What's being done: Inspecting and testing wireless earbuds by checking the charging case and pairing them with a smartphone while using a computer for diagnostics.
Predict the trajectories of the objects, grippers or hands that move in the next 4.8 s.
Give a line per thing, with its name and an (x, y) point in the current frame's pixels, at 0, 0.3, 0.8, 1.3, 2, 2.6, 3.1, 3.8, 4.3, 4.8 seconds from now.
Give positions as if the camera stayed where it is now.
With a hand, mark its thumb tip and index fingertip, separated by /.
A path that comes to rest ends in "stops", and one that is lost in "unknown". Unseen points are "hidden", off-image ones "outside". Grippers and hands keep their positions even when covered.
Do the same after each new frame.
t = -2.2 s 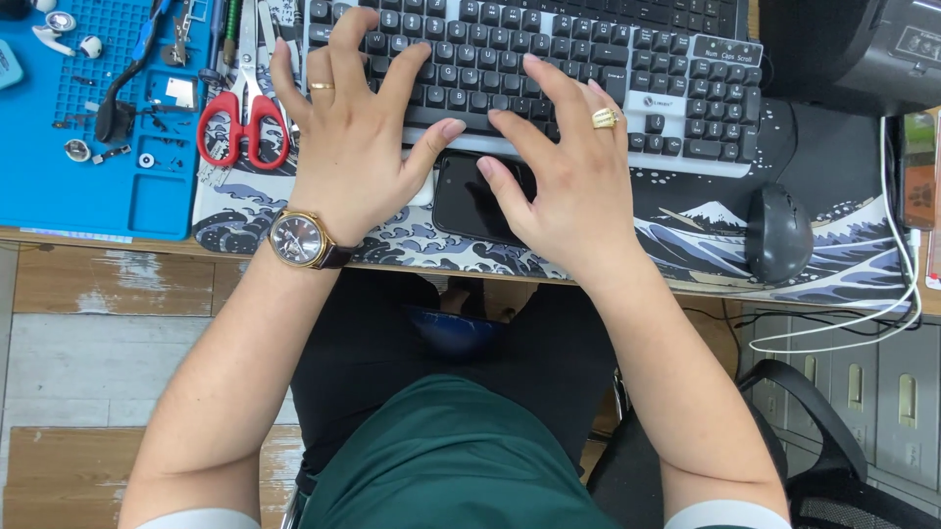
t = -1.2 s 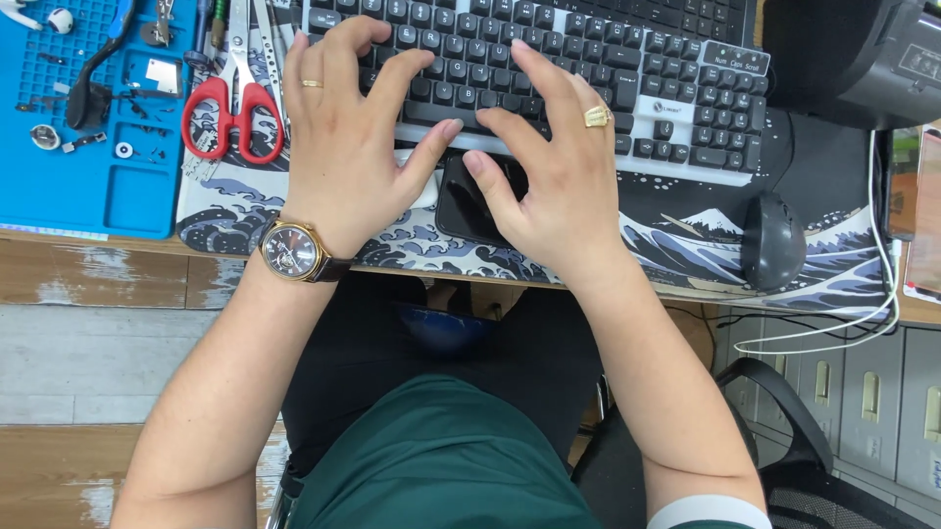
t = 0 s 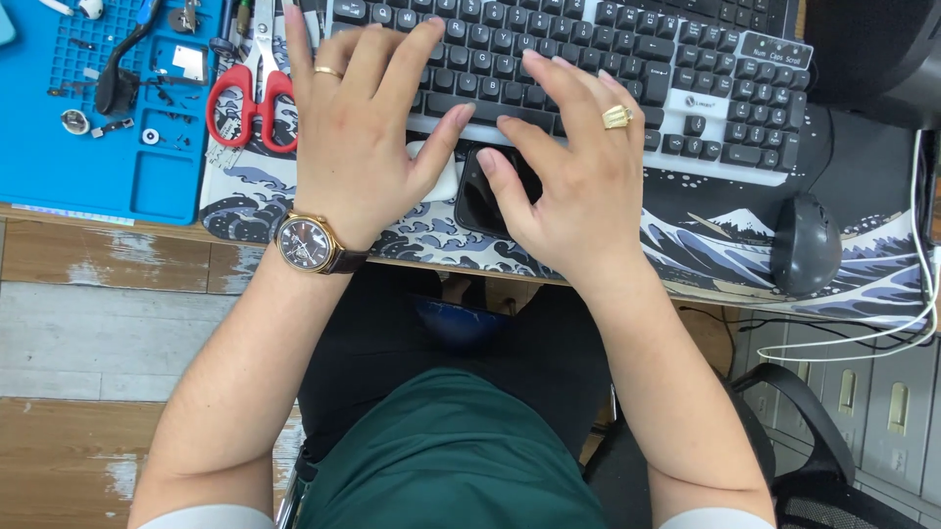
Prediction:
white earbud charging case: (434, 172) (434, 172) (434, 172) (434, 172) (434, 172) (434, 172) (434, 172) (459, 203) (428, 168) (441, 205)
black smartphone: (518, 197) (518, 197) (518, 197) (518, 197) (518, 197) (518, 197) (518, 197) (639, 222) (644, 228) (641, 261)
left hand: (467, 105)/(440, 36) (484, 124)/(441, 82) (476, 114)/(448, 70) (463, 95)/(439, 54) (467, 107)/(439, 70) (459, 109)/(442, 72) (463, 102)/(443, 69) (464, 218)/(438, 180) (412, 172)/(427, 113) (473, 214)/(450, 150)
right hand: (486, 147)/(505, 125) (499, 120)/(529, 69) (719, 156)/(733, 132) (737, 168)/(750, 160) (522, 153)/(541, 111) (687, 159)/(694, 140) (566, 274)/(621, 181) (664, 258)/(704, 197) (655, 261)/(687, 195) (658, 295)/(663, 267)

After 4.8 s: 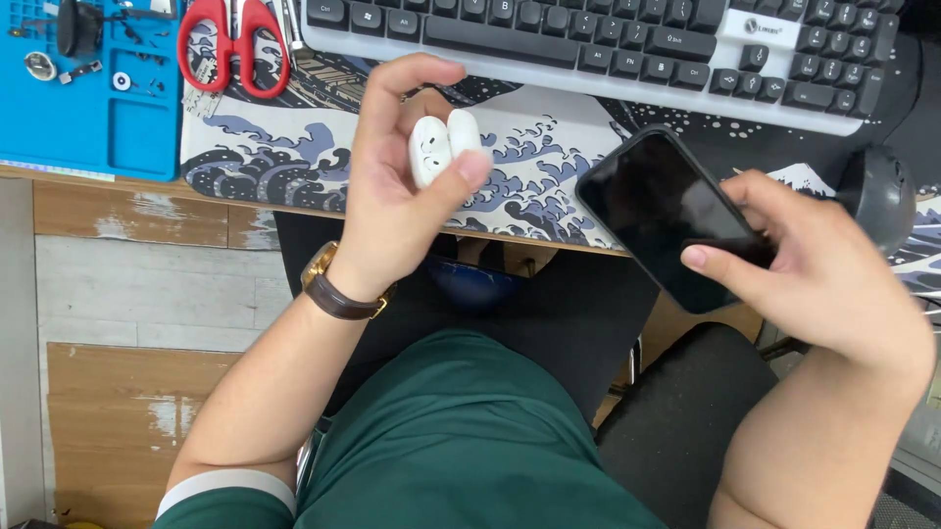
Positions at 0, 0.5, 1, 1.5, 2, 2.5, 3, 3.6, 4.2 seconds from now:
white earbud charging case: (441, 151) (471, 137) (487, 149) (492, 138) (497, 117) (477, 129) (424, 123) (453, 128) (449, 107)
black smartphone: (676, 219) (600, 214) (599, 214) (591, 210) (575, 215) (553, 213) (560, 198) stops
left hand: (477, 162)/(452, 83) (503, 179)/(479, 68) (518, 185)/(509, 90) (516, 162)/(498, 68) (538, 142)/(507, 34) (511, 150)/(497, 51) (446, 155)/(385, 27) (478, 164)/(458, 60) (456, 146)/(423, 44)
right hand: (693, 257)/(701, 225) (586, 317)/(642, 213) (554, 319)/(659, 215) (562, 309)/(651, 208) (556, 304)/(634, 219) (511, 312)/(611, 220) (574, 294)/(633, 205) (560, 255)/(604, 169) (525, 304)/(603, 197)

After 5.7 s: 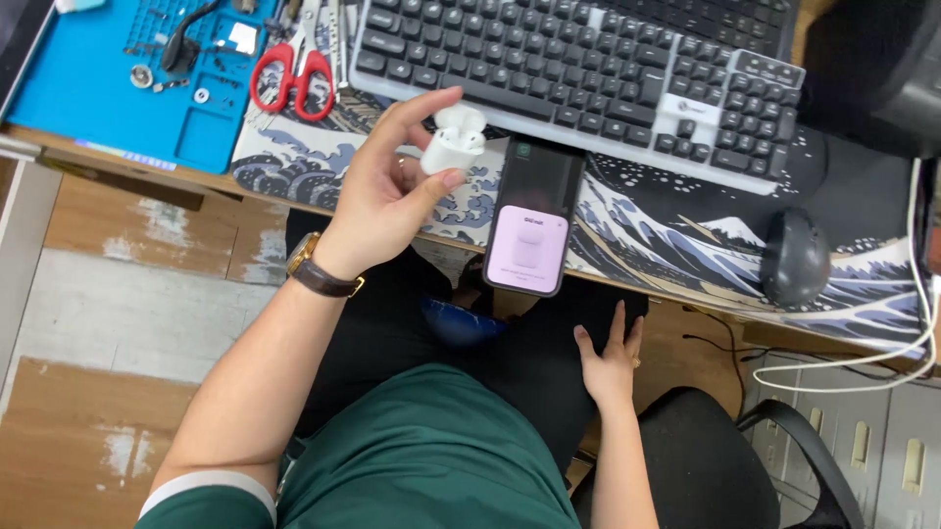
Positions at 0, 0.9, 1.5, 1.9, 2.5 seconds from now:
white earbud charging case: (454, 143) (456, 155) (458, 163) (458, 165) (460, 172)
left hand: (462, 174)/(453, 98) (458, 182)/(443, 115) (459, 191)/(451, 129) (460, 195)/(448, 131) (463, 198)/(450, 135)
right hand: (580, 328)/(622, 303) (591, 320)/(623, 299) (604, 326)/(615, 295) (587, 316)/(617, 294) (587, 317)/(617, 294)

